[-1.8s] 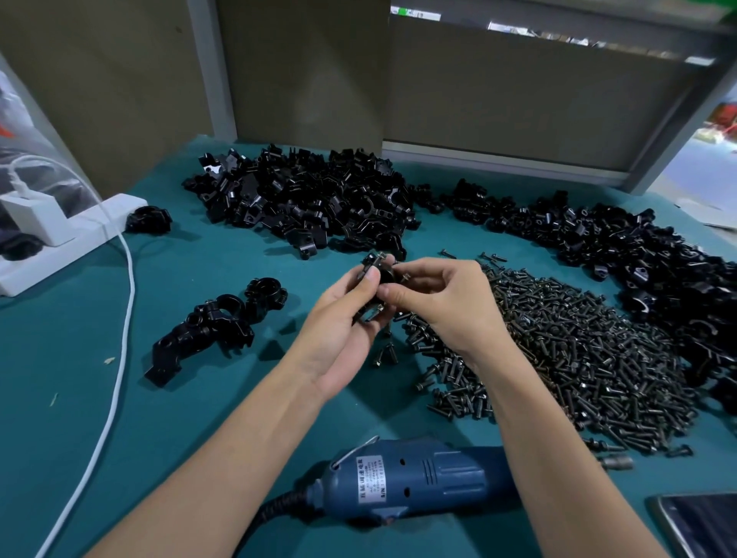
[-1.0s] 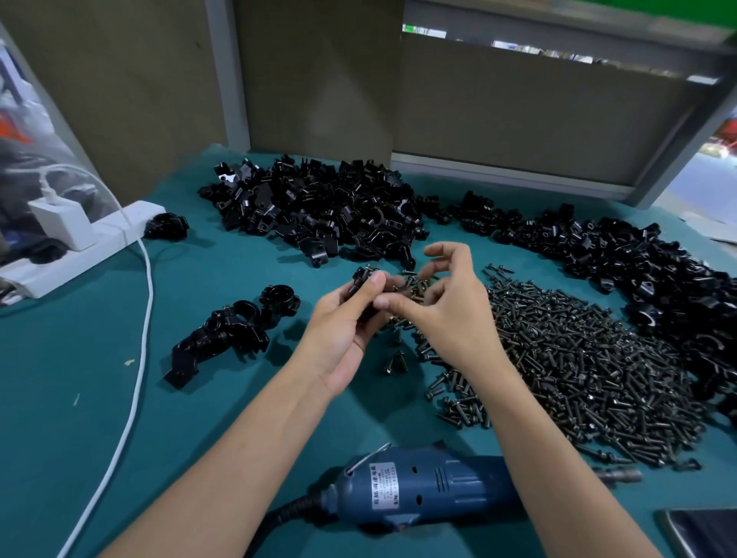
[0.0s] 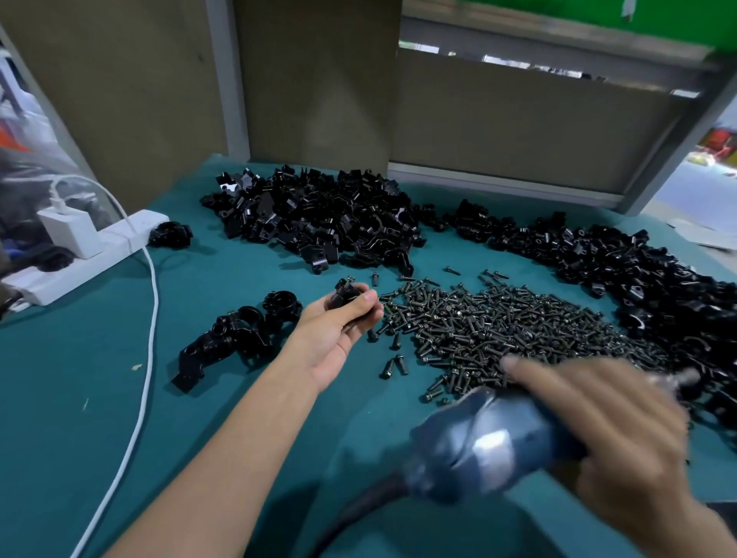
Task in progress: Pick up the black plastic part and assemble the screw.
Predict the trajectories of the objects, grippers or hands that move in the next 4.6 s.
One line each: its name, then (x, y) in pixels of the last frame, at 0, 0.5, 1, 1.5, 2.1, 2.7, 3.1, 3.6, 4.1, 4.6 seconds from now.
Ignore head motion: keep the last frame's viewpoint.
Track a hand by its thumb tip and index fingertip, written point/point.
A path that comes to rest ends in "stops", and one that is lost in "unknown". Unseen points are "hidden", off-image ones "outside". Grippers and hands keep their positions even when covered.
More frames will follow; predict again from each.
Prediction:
blue electric screwdriver: (541, 431) (608, 233) (550, 250) (545, 255) (554, 256) (561, 259) (561, 262) (577, 253) (582, 250) (575, 252)
black plastic clamp half with screws: (355, 299) (367, 302) (375, 311) (379, 318) (381, 312) (386, 312) (389, 316) (386, 318) (375, 304) (383, 310)
black plastic clamp half: (340, 300) (352, 308) (361, 316) (365, 323) (366, 314) (370, 315) (373, 319) (370, 322) (355, 307) (362, 312)
left hand: (374, 300)/(370, 292) (389, 317)/(386, 305) (396, 333)/(398, 315) (401, 343)/(401, 323) (409, 340)/(398, 313) (412, 331)/(401, 309) (413, 334)/(402, 311) (411, 343)/(402, 314) (387, 327)/(388, 299) (395, 338)/(395, 308)
right hand: (506, 399)/(509, 350) (584, 192)/(583, 204) (539, 212)/(541, 228) (539, 219)/(539, 232) (552, 219)/(548, 228) (560, 220)/(557, 236) (557, 223)/(556, 240) (576, 211)/(565, 218) (579, 218)/(564, 220) (573, 222)/(559, 225)

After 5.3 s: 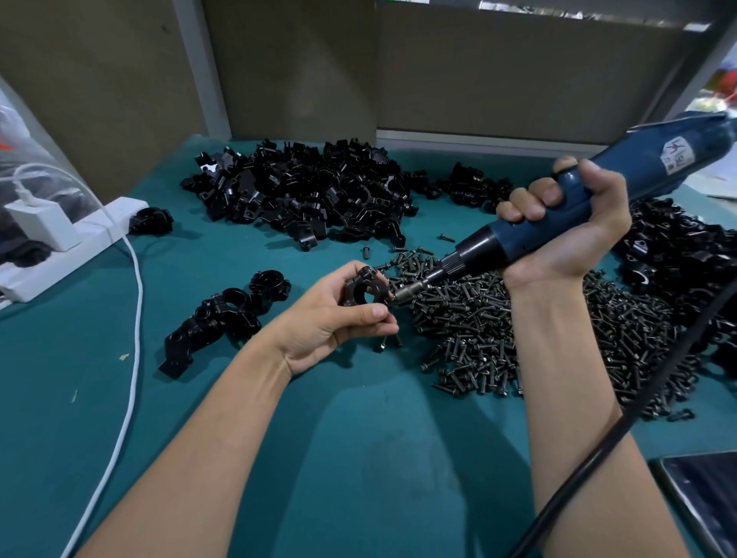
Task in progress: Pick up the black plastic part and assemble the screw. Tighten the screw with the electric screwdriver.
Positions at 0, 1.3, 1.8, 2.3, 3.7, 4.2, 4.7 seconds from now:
blue electric screwdriver: (576, 205) hidden hidden (562, 212) (572, 216) (576, 219) (534, 235)
black plastic clamp half with screws: (375, 289) (379, 305) (364, 283) (364, 286) (368, 286) (370, 286) (341, 266)
black plastic clamp half: (354, 292) (362, 308) (347, 289) (347, 289) (348, 289) (349, 292) (325, 284)
left hand: (386, 317)/(387, 288) (408, 334)/(396, 311) (390, 301)/(383, 287) (382, 305)/(378, 291) (393, 312)/(388, 287) (392, 312)/(387, 288) (355, 269)/(359, 260)

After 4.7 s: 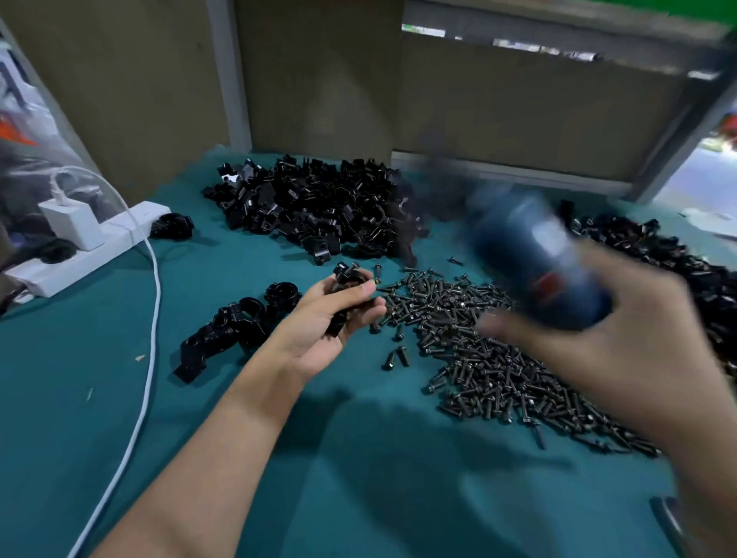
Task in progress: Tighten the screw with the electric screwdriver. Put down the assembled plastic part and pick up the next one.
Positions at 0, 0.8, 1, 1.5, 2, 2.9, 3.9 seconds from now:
blue electric screwdriver: (553, 270) (465, 465) stops
black plastic clamp half with screws: (357, 283) (376, 285) (374, 283) (400, 275) (399, 273) (399, 284) (453, 242)
black plastic clamp half: (341, 299) (357, 304) (353, 306) (377, 290) (377, 290) (379, 289) (356, 281)
left hand: (371, 287)/(374, 278) (390, 294)/(395, 280) (384, 292)/(392, 277) (389, 289)/(394, 276) (387, 288)/(386, 275) (393, 284)/(395, 276) (367, 270)/(366, 263)
right hand: (483, 315)/(516, 284) (396, 306)/(393, 268) (381, 304)/(377, 272) (394, 300)/(400, 258) (397, 295)/(400, 260) (385, 304)/(393, 275) (436, 260)/(459, 236)

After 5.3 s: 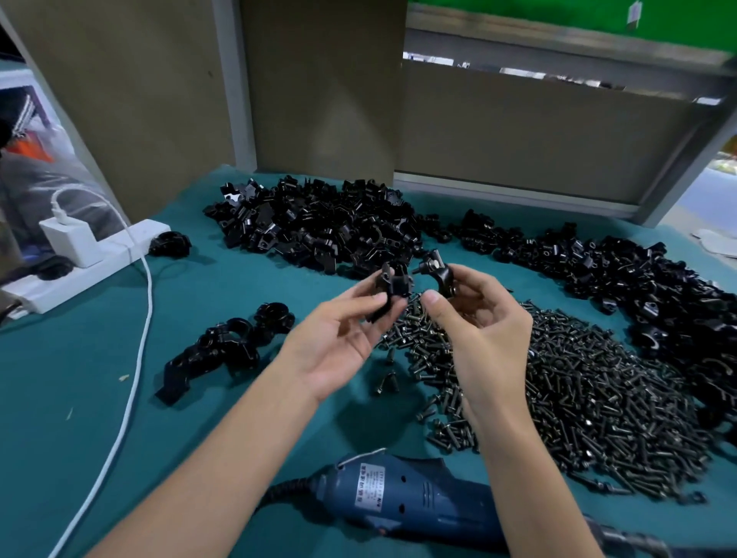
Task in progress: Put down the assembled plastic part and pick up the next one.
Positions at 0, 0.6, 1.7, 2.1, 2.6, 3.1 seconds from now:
black plastic clamp half with screws: (438, 274) (398, 297) (372, 317) (374, 316) (370, 317) (368, 319)
black plastic clamp half: (391, 288) (378, 318) (356, 324) (358, 327) (354, 329) (351, 328)
left hand: (388, 304)/(399, 277) (385, 312)/(392, 296) (398, 321)/(400, 293) (394, 320)/(396, 304) (391, 318)/(394, 304) (391, 312)/(389, 308)
right hand: (421, 291)/(443, 266) (389, 317)/(399, 288) (372, 339)/(378, 304) (374, 340)/(394, 302) (373, 340)/(392, 299) (364, 346)/(389, 302)

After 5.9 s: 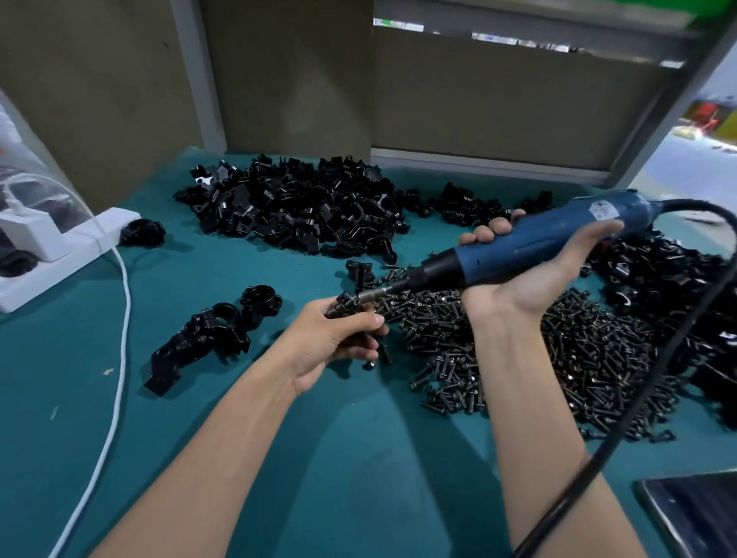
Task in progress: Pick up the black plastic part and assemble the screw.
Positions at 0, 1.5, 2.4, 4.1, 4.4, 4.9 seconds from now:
blue electric screwdriver: hidden (533, 235) (528, 242) (525, 245) (531, 243) (547, 246)
left hand: (383, 323)/(375, 317) (385, 329)/(376, 320) (385, 335)/(374, 324) (382, 332)/(373, 321) (389, 334)/(378, 323) (379, 301)/(377, 312)

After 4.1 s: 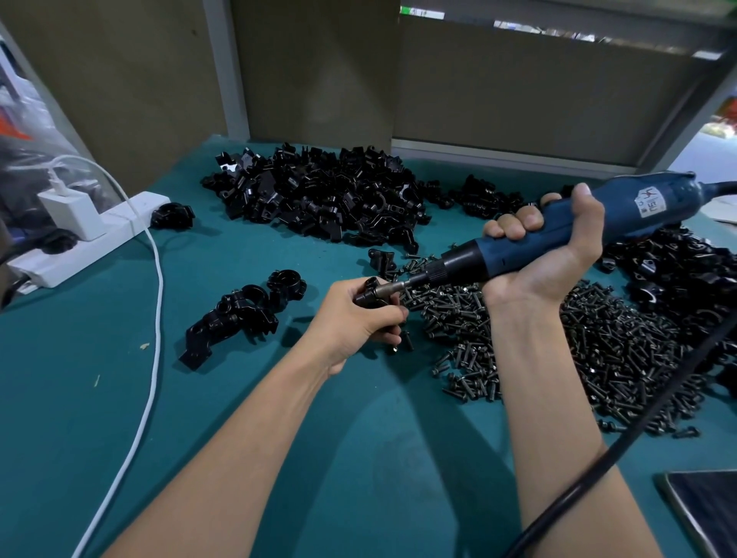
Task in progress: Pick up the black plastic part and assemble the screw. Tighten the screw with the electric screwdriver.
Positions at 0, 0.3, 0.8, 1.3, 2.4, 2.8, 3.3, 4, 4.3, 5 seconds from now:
blue electric screwdriver: (556, 234) (564, 232) (580, 234) (596, 237) (579, 245) (575, 245) (564, 251) (561, 253) (576, 246) (516, 381)
black plastic clamp half with screws: (374, 295) (378, 297) (370, 290) (374, 302) (381, 315) (380, 314) (376, 310) (375, 310) (377, 318) hidden
black plastic clamp half: (363, 299) (365, 301) (357, 297) (354, 309) (367, 316) (367, 315) (364, 311) (363, 311) (366, 321) hidden
left hand: (405, 318)/(397, 307) (412, 321)/(402, 309) (406, 286)/(403, 298) (385, 260)/(395, 296) (392, 289)/(376, 302) (392, 291)/(375, 304) (386, 289)/(370, 300) (384, 289)/(370, 301) (386, 295)/(370, 308) (334, 286)/(316, 278)

